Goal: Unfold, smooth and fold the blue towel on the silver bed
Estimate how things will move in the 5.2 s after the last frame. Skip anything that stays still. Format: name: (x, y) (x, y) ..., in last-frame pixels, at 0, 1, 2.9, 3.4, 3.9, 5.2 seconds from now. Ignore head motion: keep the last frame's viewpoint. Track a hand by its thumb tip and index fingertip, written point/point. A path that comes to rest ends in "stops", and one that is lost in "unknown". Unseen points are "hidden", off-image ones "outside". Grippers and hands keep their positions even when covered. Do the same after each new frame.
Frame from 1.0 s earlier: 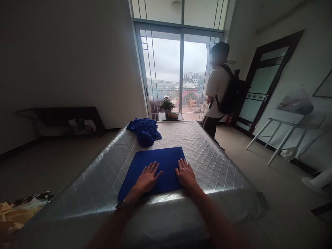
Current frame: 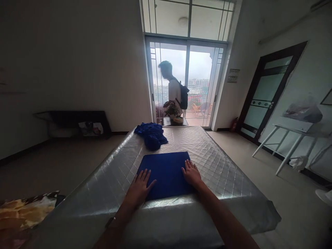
left hand: (155, 182)/(153, 172) (169, 173)/(165, 166) unknown
right hand: (183, 168)/(185, 161) (183, 168)/(185, 162) (181, 165)/(184, 158) (181, 165)/(184, 158) (183, 167)/(183, 159) (181, 158)/(184, 153)

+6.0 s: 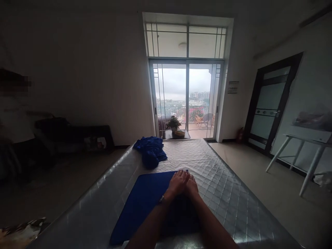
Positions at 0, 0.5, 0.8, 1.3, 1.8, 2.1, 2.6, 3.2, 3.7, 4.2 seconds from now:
left hand: (187, 179)/(186, 173) (169, 180)/(170, 174) (150, 179)/(145, 174) (151, 180)/(146, 175) (151, 180)/(148, 175) (152, 179)/(146, 174) (153, 177)/(145, 174) (170, 179)/(167, 173) (149, 179)/(142, 175) (186, 182)/(184, 176)

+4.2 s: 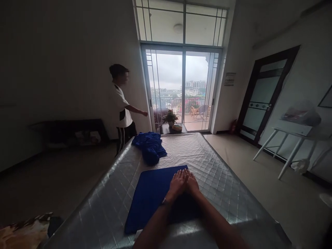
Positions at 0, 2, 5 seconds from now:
left hand: (187, 177)/(185, 171) (174, 201)/(170, 191) (145, 207)/(154, 198)
right hand: (183, 179)/(182, 171) (186, 204)/(186, 192) (183, 177)/(184, 170)

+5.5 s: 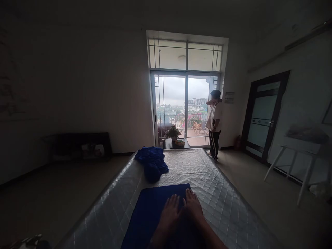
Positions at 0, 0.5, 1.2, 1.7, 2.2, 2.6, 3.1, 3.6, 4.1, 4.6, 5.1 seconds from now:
left hand: (182, 207)/(179, 197) (154, 205)/(152, 197) (149, 207)/(146, 198) (152, 202)/(144, 195) (189, 192)/(188, 185) (159, 194)/(153, 188) (154, 194)/(147, 189) (185, 193)/(182, 186) (159, 196)/(154, 191) (153, 199)/(145, 193) (173, 205)/(168, 196)
right hand: (185, 199)/(186, 190) (185, 199)/(186, 190) (183, 193)/(186, 185) (182, 193)/(184, 185) (185, 197)/(183, 187) (183, 193)/(184, 185) (182, 195)/(185, 187) (184, 198)/(184, 188) (183, 195)/(184, 187) (184, 203)/(186, 194) (185, 210)/(187, 198)

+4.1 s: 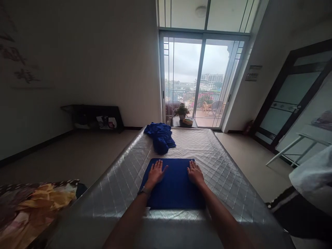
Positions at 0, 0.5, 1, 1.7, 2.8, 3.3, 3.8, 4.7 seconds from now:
left hand: (167, 166)/(162, 161) (161, 167)/(155, 162) (179, 175)/(175, 167) (157, 187)/(152, 176) (167, 198)/(164, 186) (148, 208)/(151, 197) (151, 208)/(149, 204) (145, 208)/(147, 203)
right hand: (188, 168)/(190, 162) (189, 175)/(191, 167) (189, 179)/(192, 171) (190, 179)/(192, 171) (188, 194)/(192, 183) (199, 202)/(191, 200) (202, 208)/(196, 210) (201, 194)/(196, 193)

